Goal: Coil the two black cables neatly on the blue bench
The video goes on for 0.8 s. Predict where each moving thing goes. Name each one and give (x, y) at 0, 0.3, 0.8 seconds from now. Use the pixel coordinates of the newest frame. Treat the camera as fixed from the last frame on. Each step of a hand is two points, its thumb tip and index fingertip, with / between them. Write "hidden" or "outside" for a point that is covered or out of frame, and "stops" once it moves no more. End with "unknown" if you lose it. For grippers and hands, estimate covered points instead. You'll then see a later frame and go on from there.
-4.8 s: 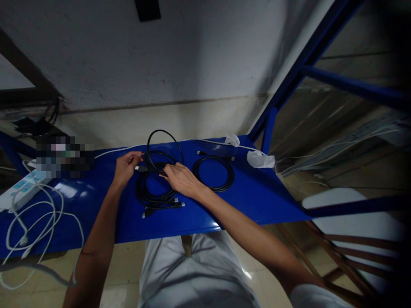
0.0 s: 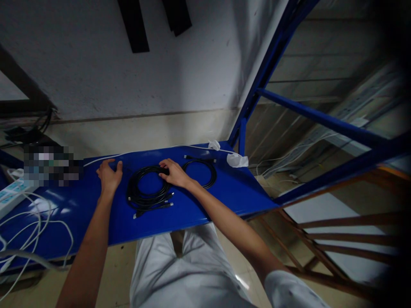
left hand: (120, 163)/(114, 160) (126, 163)/(122, 160) (127, 162)/(126, 160)
right hand: (160, 174)/(158, 165) (159, 171)/(158, 166) (194, 157)/(193, 148)

